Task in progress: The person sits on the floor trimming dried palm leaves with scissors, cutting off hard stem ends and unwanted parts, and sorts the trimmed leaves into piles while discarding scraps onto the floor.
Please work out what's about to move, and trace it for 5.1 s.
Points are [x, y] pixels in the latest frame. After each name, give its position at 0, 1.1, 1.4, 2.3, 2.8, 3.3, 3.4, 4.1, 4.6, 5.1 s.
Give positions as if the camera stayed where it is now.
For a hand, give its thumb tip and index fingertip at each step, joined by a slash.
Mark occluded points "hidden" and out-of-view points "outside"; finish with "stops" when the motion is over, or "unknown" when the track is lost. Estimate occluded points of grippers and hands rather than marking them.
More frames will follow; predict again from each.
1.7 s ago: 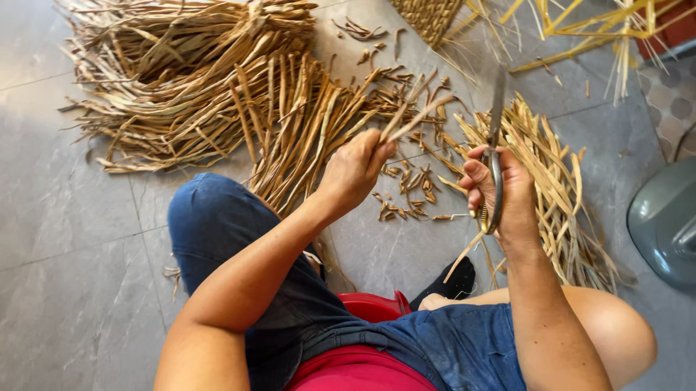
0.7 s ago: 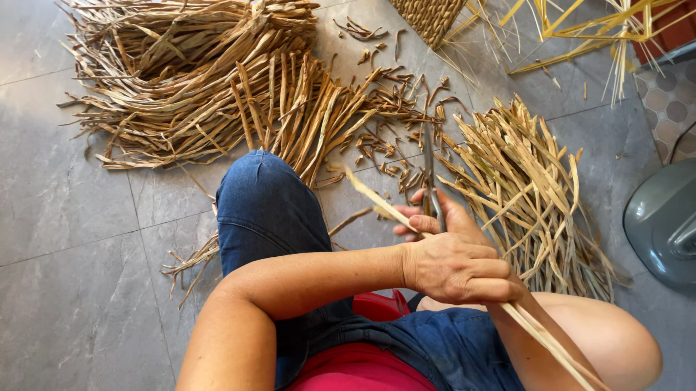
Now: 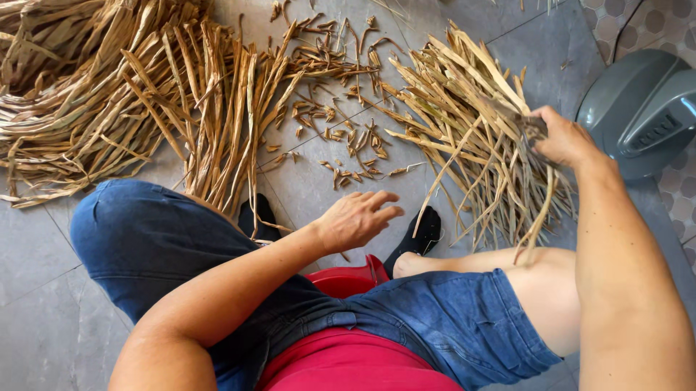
metal scissors: [520, 119] [476, 122] [476, 98] [436, 54] [370, 107] [345, 159] [348, 159] [377, 114] [375, 114] [408, 97]
pair of dried leaves: hidden [263, 145] [256, 133] [394, 117] [355, 130] [300, 121] [301, 124] [340, 148] [340, 151] [349, 154]
left hand: [386, 228]/[399, 213] [259, 134]/[256, 136] [255, 110]/[247, 111] [397, 150]/[401, 140] [350, 107]/[357, 97] [283, 64]/[289, 49] [284, 65]/[288, 52] [349, 106]/[348, 99] [349, 103]/[349, 101] [353, 99]/[350, 98]
right hand: [525, 140]/[525, 108] [509, 148]/[497, 110] [506, 124]/[498, 85] [406, 78]/[417, 62] [354, 137]/[362, 121] [338, 186]/[338, 169] [343, 186]/[339, 160] [351, 155]/[363, 102] [353, 148]/[363, 119] [369, 125]/[384, 98]

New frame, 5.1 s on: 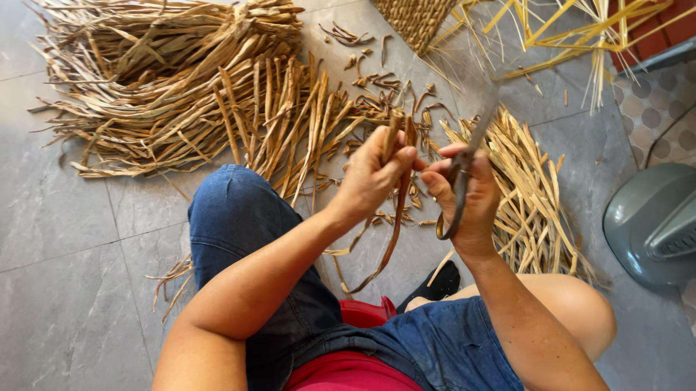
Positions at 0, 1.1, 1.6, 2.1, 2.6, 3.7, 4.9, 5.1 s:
metal scissors: [465, 159] [509, 151] [480, 165] [452, 165] [424, 171] [419, 162] [583, 153] [549, 168]
pair of dried leaves: [397, 195] [414, 206] [408, 210] [384, 197] [388, 199] [400, 153] [316, 146] [334, 153]
left hand: [412, 149]/[409, 148] [430, 183]/[432, 170] [433, 187]/[428, 181] [405, 146]/[408, 146] [401, 143]/[402, 148] [402, 104]/[406, 97] [323, 120]/[342, 126] [351, 143]/[363, 151]
right hand: [425, 175]/[442, 155] [448, 175]/[473, 143] [433, 174]/[466, 149] [414, 191]/[440, 147] [394, 198]/[415, 163] [389, 170]/[405, 154] [546, 154]/[568, 145] [541, 150]/[539, 141]

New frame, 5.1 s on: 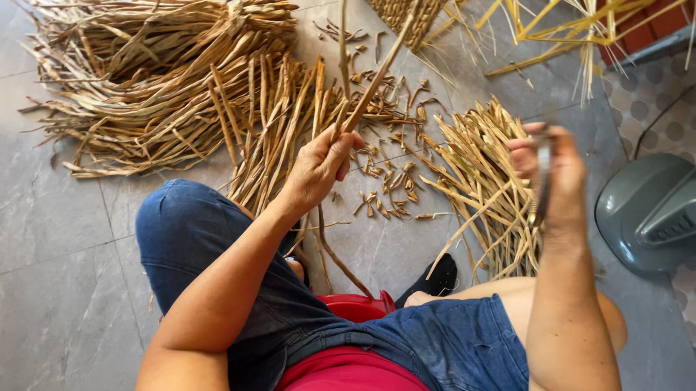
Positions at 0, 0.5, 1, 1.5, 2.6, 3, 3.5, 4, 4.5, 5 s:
metal scissors: [543, 157] [471, 149] [475, 159] [434, 155] [630, 246] [636, 311] [643, 389] [665, 293] [669, 283] [673, 270]
pair of dried leaves: [332, 147] [354, 166] [360, 175] [376, 126] [624, 223] [588, 334] [593, 278] hidden hidden hidden
long dried leaf: hidden hidden hidden hidden hidden hidden [313, 162] [347, 109] [347, 89] [470, 148]
left hand: [348, 136]/[360, 145] [367, 171]/[368, 174] [366, 180]/[355, 177] [387, 133]/[389, 140] [350, 94]/[353, 79] [313, 85]/[317, 83] [326, 173]/[324, 162] [352, 102]/[348, 88] [352, 88]/[362, 81] [445, 168]/[452, 174]
right hand: [535, 140]/[532, 132] [452, 164]/[458, 149] [462, 179]/[463, 158] [411, 181]/[420, 155] [679, 226]/[654, 217] [595, 302]/[579, 300] [633, 361]/[621, 359] outside/[678, 270] [599, 326]/[588, 328] [623, 247]/[653, 244]

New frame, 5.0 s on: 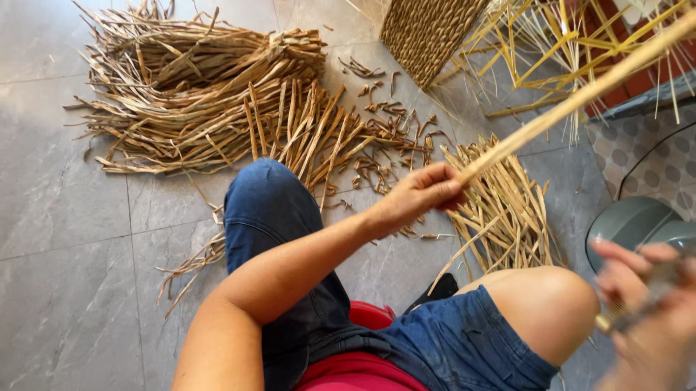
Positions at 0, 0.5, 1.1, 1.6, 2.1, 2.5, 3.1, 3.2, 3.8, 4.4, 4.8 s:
metal scissors: [658, 288] [514, 156] [432, 200] [447, 210] [445, 189] [462, 188] [449, 185] [451, 188] [456, 192] [593, 189] [445, 250]
long dried leaf: [478, 167] [487, 168] [423, 206] [417, 201] [411, 208] [444, 222] [456, 240] [457, 242] [452, 234] [540, 192] [396, 177]
left hand: [456, 183]/[461, 191] [448, 178]/[449, 167] [424, 141]/[433, 132] [432, 153]/[427, 150] [443, 162]/[437, 152] [438, 155]/[441, 149] [443, 171]/[446, 178] [444, 172]/[442, 181] [430, 156]/[430, 165] [437, 179]/[458, 202] [374, 107]/[384, 103]
right hand: [613, 266]/[639, 264] [479, 173]/[496, 160] [416, 220]/[427, 200] [423, 217]/[439, 196] [420, 207]/[435, 190] [432, 211]/[453, 180] [424, 218]/[450, 180] [425, 217]/[448, 183] [431, 212]/[444, 187] [556, 193]/[562, 182] [434, 265]/[428, 246]

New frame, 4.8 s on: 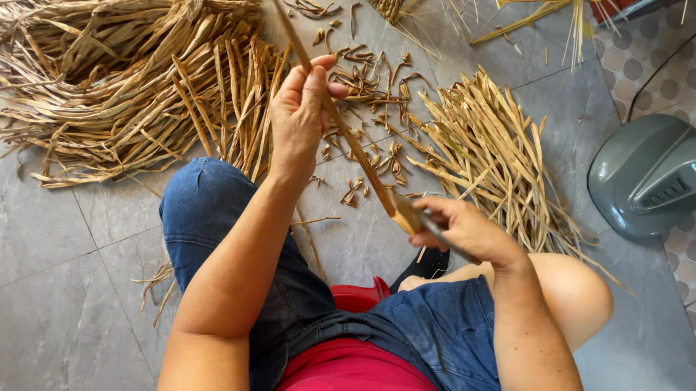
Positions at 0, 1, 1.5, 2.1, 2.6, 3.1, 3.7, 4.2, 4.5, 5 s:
metal scissors: [426, 222] [475, 140] [424, 153] [522, 132] [577, 191] [472, 200] [450, 187] [526, 136] [553, 134] [533, 149]
long dried leaf: [359, 152] [342, 168] [391, 190] [530, 170] [531, 167] [531, 167] [531, 167] hidden hidden hidden
long dried leaf: hidden hidden hidden hidden hidden [284, 141] [288, 129] [402, 123] [444, 177] [441, 188]
left hand: [317, 70]/[332, 60] [356, 172]/[349, 180] [388, 157]/[392, 141] [406, 213]/[422, 191] [330, 162]/[330, 149] [299, 157]/[293, 140] [292, 131]/[284, 127] [392, 135]/[402, 133] [424, 188]/[432, 180] [465, 169]/[474, 144]
right hand: [415, 240]/[408, 218] [462, 158]/[459, 138] [424, 166]/[413, 165] [514, 165]/[522, 136] [574, 207]/[579, 182] [492, 231]/[487, 193] [470, 215]/[465, 182] [487, 148]/[514, 125] [503, 142]/[538, 122] [483, 161]/[520, 140]

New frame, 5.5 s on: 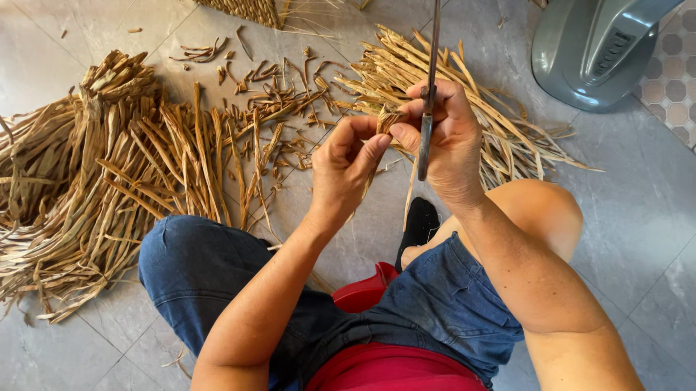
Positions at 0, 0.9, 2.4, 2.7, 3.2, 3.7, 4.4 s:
metal scissors: [428, 100] [374, 131] [370, 125] [483, 112] [670, 132] [597, 112] [411, 149]
long dried leaf: [372, 168] [352, 182] [358, 182] [452, 108] [493, 128] [467, 161] [285, 232]
left hand: [390, 139]/[379, 127] [346, 105]/[352, 113] [360, 104]/[362, 109] [402, 153]/[409, 163] [264, 99]/[278, 95] [170, 138]/[192, 123] [284, 184]/[300, 180]
right hand: [394, 128]/[415, 94] [352, 174]/[383, 122] [347, 164]/[363, 127] [447, 115]/[456, 94] [617, 106]/[639, 92] [554, 116]/[580, 97] [396, 183]/[398, 140]

